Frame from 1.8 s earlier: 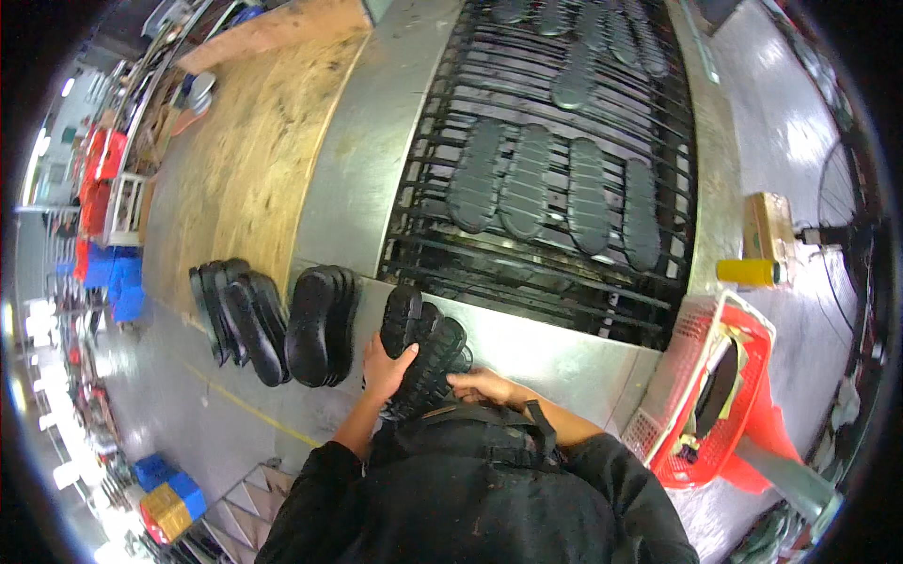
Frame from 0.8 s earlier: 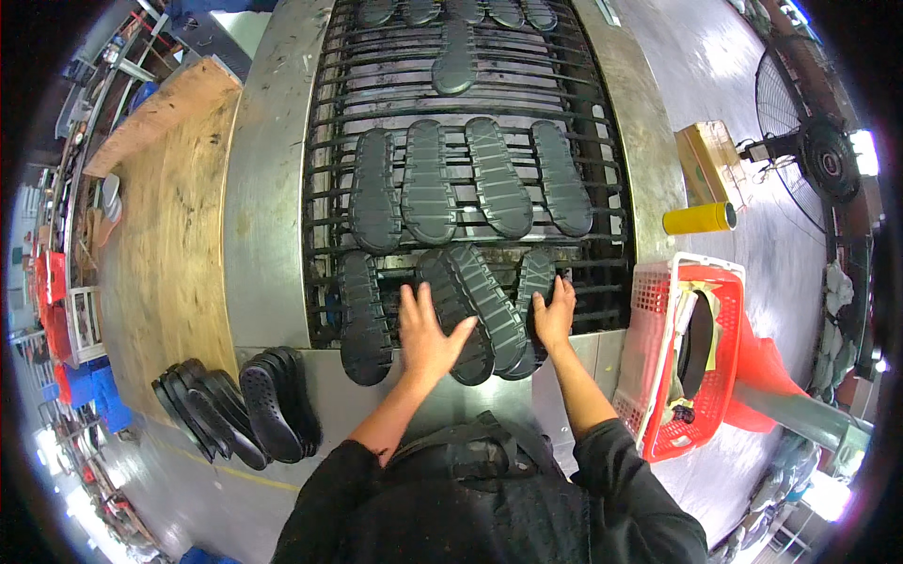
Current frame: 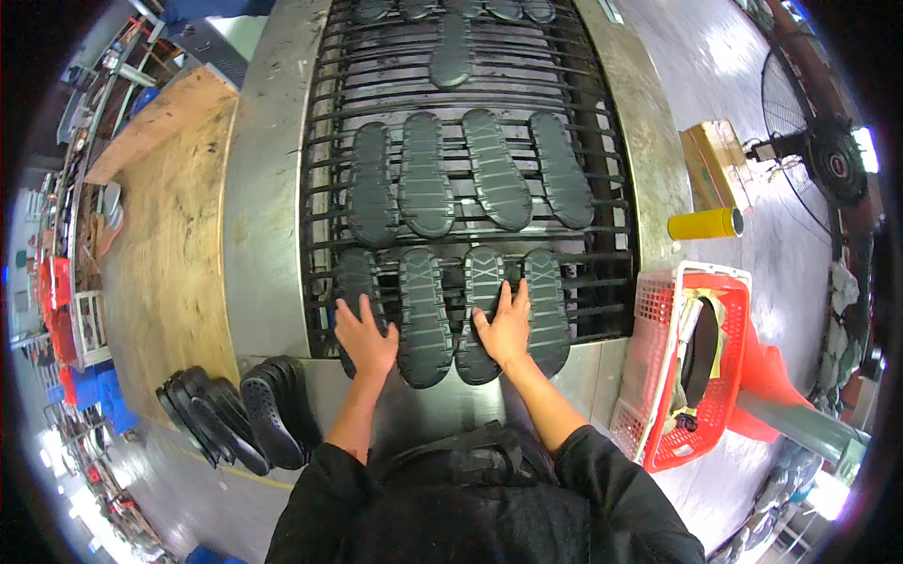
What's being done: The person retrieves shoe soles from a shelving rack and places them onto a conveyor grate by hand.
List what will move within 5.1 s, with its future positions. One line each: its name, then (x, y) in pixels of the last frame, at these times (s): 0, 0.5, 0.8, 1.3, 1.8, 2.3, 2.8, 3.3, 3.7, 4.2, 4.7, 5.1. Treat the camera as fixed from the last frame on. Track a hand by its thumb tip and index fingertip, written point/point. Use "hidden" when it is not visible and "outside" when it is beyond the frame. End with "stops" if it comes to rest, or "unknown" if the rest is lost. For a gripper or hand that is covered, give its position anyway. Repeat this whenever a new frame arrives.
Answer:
black shoe sole: (269, 416) (262, 412) (324, 392) (613, 278) (595, 253) stops
black shoe sole: hidden hidden hidden hidden (314, 399) (396, 393) (428, 371) (371, 384) (370, 382) (379, 381) (398, 359) (404, 342)
black shoe sole: hidden hidden hidden hidden (309, 412) (395, 423) (457, 405) (474, 406) (484, 409) (491, 399) (475, 376) (439, 346)
black shoe sole: hidden hidden hidden hidden (323, 403) (400, 406) (473, 380) (472, 376) (484, 379) (496, 378) (482, 368) (508, 339)
left hand: (392, 324)/(359, 296) (281, 407)/(231, 396) (350, 400)/(295, 365) (374, 364)/(332, 335) (314, 414)/(299, 389) (396, 423)/(376, 403) (462, 404)/(415, 368) (397, 395)/(350, 370) (395, 395)/(351, 373) (404, 394)/(362, 369) (422, 370)/(382, 341) (420, 353)/(385, 327)
right hand: (480, 313)/(510, 282) (510, 317)/(532, 292) (473, 374)/(488, 332) (595, 291)/(631, 268) (537, 314)/(544, 293) (407, 408)/(403, 397) (470, 381)/(486, 363) (478, 383)/(492, 348) (465, 397)/(502, 358) (477, 398)/(511, 356) (460, 367)/(501, 319) (485, 330)/(531, 298)

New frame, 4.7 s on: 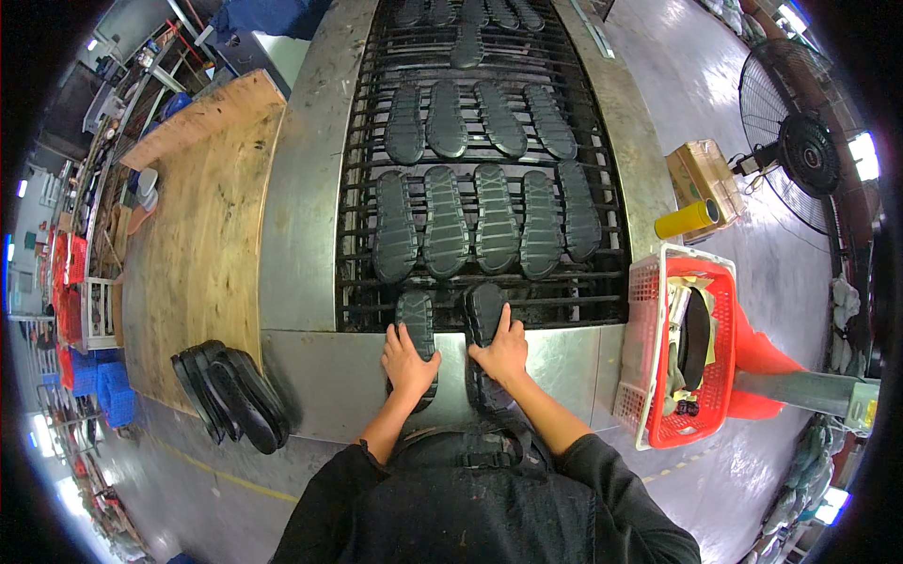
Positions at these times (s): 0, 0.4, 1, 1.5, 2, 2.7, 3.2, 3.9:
black shoe sole: (413, 345) (421, 327) (434, 292) stops
black shoe sole: (488, 338) (457, 311) stops
black shoe sole: (491, 352) (514, 329) (527, 303) (526, 291) (526, 291) (526, 291) (526, 291) (533, 269)
black shoe sole: hidden hidden hidden hidden (311, 362) (530, 335) (578, 275) (576, 236)
black shoe sole: hidden hidden hidden (252, 388) (317, 375) (312, 362) (337, 320) (398, 267)
left hand: (436, 352)/(400, 324) (436, 333)/(405, 309) (239, 385)/(216, 396) (278, 421)/(276, 420) (386, 440)/(355, 422) (337, 376)/(294, 348) (355, 331)/(312, 303) (412, 269)/(380, 244)
right hand: (472, 349)/(508, 305) (494, 316)/(534, 288) (492, 351)/(502, 320) (447, 390)/(450, 364) (359, 380)/(381, 364) (553, 320)/(566, 303) (558, 278)/(578, 260) (515, 278)/(541, 252)

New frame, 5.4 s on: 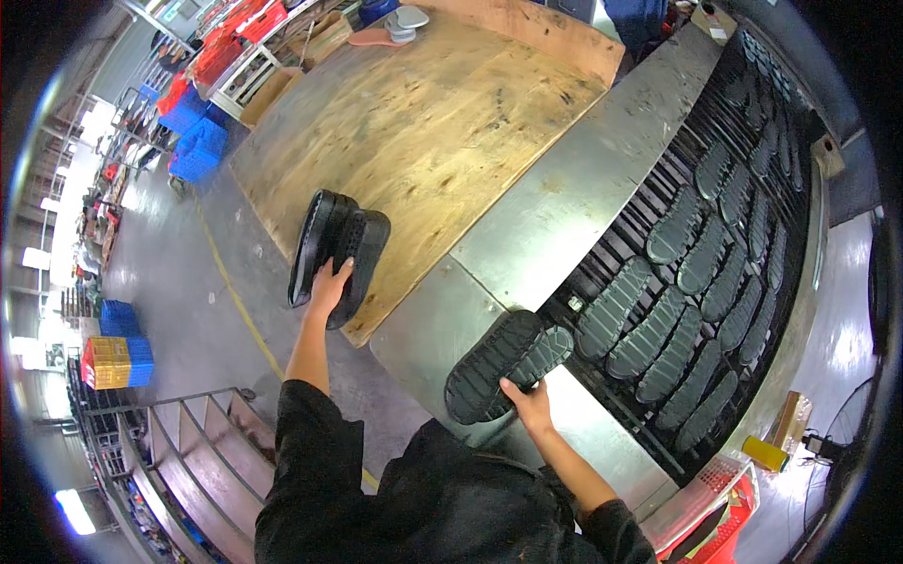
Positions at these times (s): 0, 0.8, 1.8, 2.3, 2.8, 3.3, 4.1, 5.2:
black shoe sole: hidden hidden (557, 437) (633, 420) (608, 376) (619, 362) stops
black shoe sole: hidden hidden (559, 414) (643, 415) (650, 394) stops
black shoe sole: hidden hidden (631, 502) (660, 448) (668, 419) stops
black shoe sole: hidden hidden (616, 495) (641, 451) (665, 445) (688, 429) stops
black shoe sole: hidden hidden hidden hidden hidden (484, 369) (535, 400) (539, 441)
black shoe sole: hidden hidden hidden hidden hidden hidden (511, 402) (528, 441)
black shoe sole: hidden hidden hidden hidden hidden hidden (502, 404) (521, 439)
black shoe sole: hidden hidden hidden hidden hidden hidden (332, 242) (398, 274)
left hand: (352, 256)/(333, 256) (473, 380)/(477, 331) (523, 440)/(541, 397) (615, 422)/(619, 373) (587, 378)/(581, 334) (493, 382)/(457, 345) (314, 268)/(313, 271) (411, 292)/(392, 251)
right hand: (506, 380)/(524, 368) (506, 400)/(531, 388) (596, 485)/(638, 487) (622, 425)/(666, 424) (647, 425)/(678, 427) (596, 462)/(613, 447) (504, 410)/(559, 391) (512, 440)/(565, 438)

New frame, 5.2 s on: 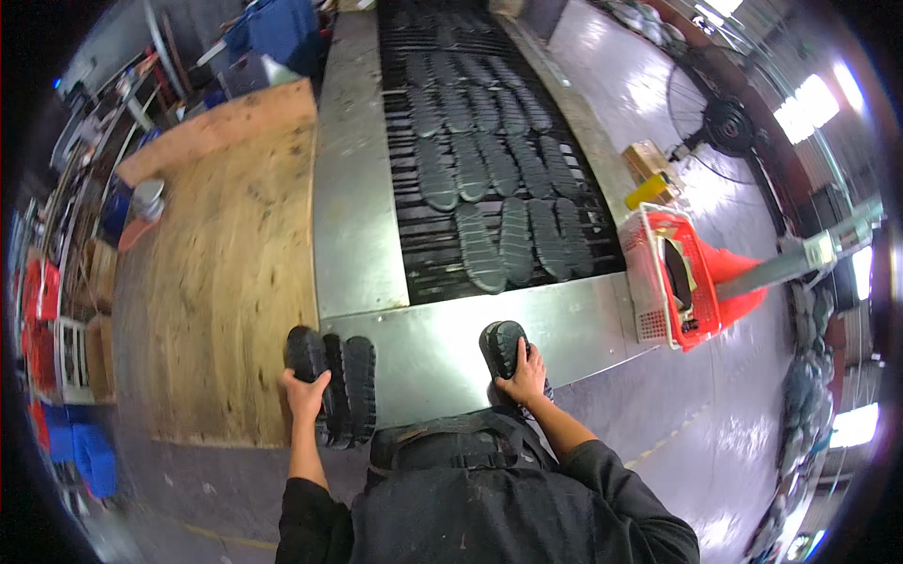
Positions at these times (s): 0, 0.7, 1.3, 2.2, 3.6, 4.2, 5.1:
black shoe sole: (478, 248) (478, 248) (478, 248) (490, 205) (499, 175) stops
black shoe sole: (514, 360) (599, 335) (617, 319) (574, 238) (473, 175) stops
black shoe sole: (358, 388) (385, 358) (435, 369) (442, 329) (492, 315) (509, 270) (521, 243)
black shoe sole: (505, 362) (590, 340) (610, 328) (603, 299) (582, 301) (554, 265) (556, 240)
black shoe sole: (501, 367) (592, 344) (613, 331) (607, 302) (581, 311) (586, 261) (583, 260)
black shoe sole: (308, 374) (360, 386) (360, 386) (360, 386) (360, 386) (360, 386) (417, 315)
left hand: (328, 374)/(288, 365) (409, 362)/(358, 328) (456, 375)/(411, 350) (488, 239)/(462, 222) (501, 344)/(457, 318) (517, 293)/(478, 272) (426, 330)/(382, 315)
right hand: (499, 381)/(524, 337) (566, 351)/(593, 315) (586, 344)/(608, 313) (556, 286)/(573, 248) (560, 331)/(575, 300) (552, 286)/(561, 265) (559, 282)/(568, 266)

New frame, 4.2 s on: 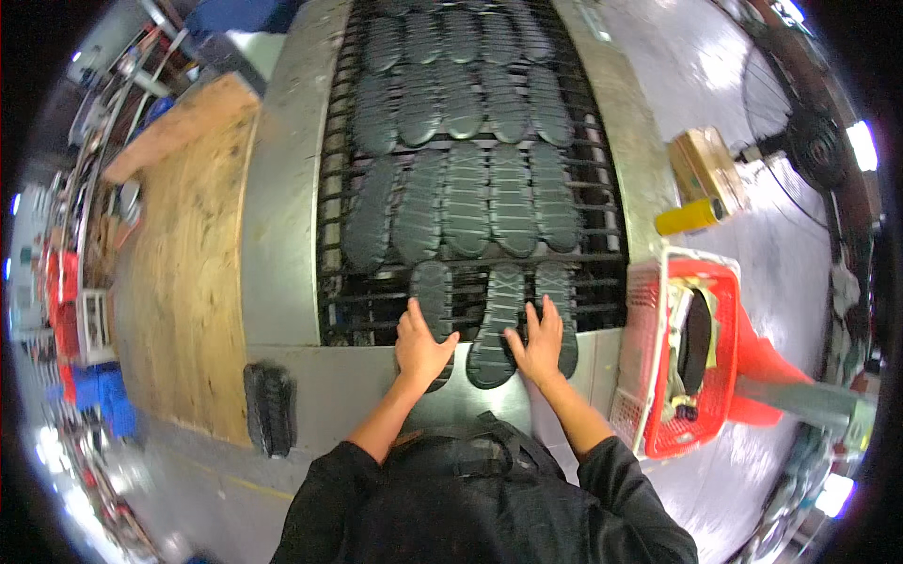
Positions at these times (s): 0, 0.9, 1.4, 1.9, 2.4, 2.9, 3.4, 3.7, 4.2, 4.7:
black shoe sole: (432, 321) (451, 290) (451, 290) (451, 290) (451, 290) (451, 290) (451, 290) (451, 290) hidden hidden
black shoe sole: (497, 324) (508, 288) (508, 288) (508, 288) (508, 288) (508, 288) (508, 288) (508, 288) hidden hidden
black shoe sole: (556, 319) (564, 304) (554, 294) (561, 288) (553, 264) (553, 264) (553, 264) (553, 264) hidden hidden
black shoe sole: (278, 410) (304, 370) (393, 305) (398, 284) (398, 284) (398, 284) (398, 284) (398, 284) hidden hidden
black shoe sole: (257, 407) (257, 407) (257, 407) (330, 408) (575, 308) (596, 269) (581, 265) (570, 263) hidden hidden
left hand: (457, 335)/(412, 303) (334, 369)/(295, 346) (399, 321)/(363, 296) (343, 397)/(299, 369) (453, 363)/(410, 316) (402, 409)/(352, 378) (420, 399)/(368, 363) (431, 368)/(374, 331) (435, 383)/(402, 372) (527, 516)/(516, 514)
right hand: (509, 332)/(531, 305) (532, 319)/(549, 300) (538, 315)/(567, 295) (525, 326)/(545, 302) (568, 327)/(590, 302) (605, 267)/(606, 251) (578, 256)/(596, 238) (465, 377)/(455, 341) (482, 362)/(447, 319) (455, 361)/(447, 340)

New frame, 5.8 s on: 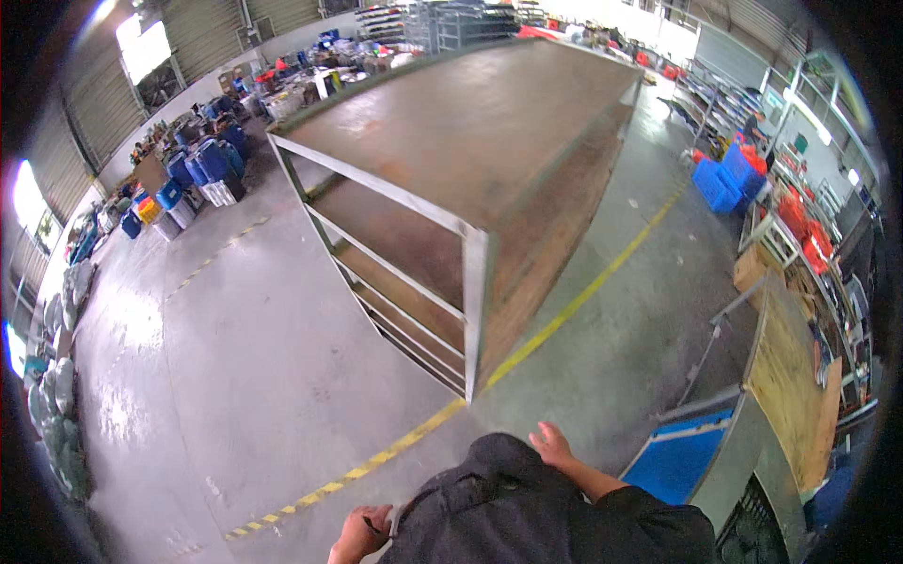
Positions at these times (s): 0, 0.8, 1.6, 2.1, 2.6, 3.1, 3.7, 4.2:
wheeled metal rack with brown shelves: (459, 204) (446, 129) (610, 182) (635, 184) (642, 211) (690, 206) (636, 251) (636, 251)
left hand: (394, 525)/(389, 507) (276, 179)/(288, 178) (458, 230)/(460, 238) (560, 359)/(577, 343) (464, 311)/(465, 308) (556, 281)/(560, 275) (609, 328)/(601, 322) (626, 307)/(624, 312)
right hand: (529, 438)/(535, 426) (485, 275)/(504, 258) (719, 282)/(747, 280) (706, 271)/(721, 271) (775, 316)/(774, 326) (779, 285)/(779, 295) (742, 324)/(748, 325) (655, 339)/(651, 346)

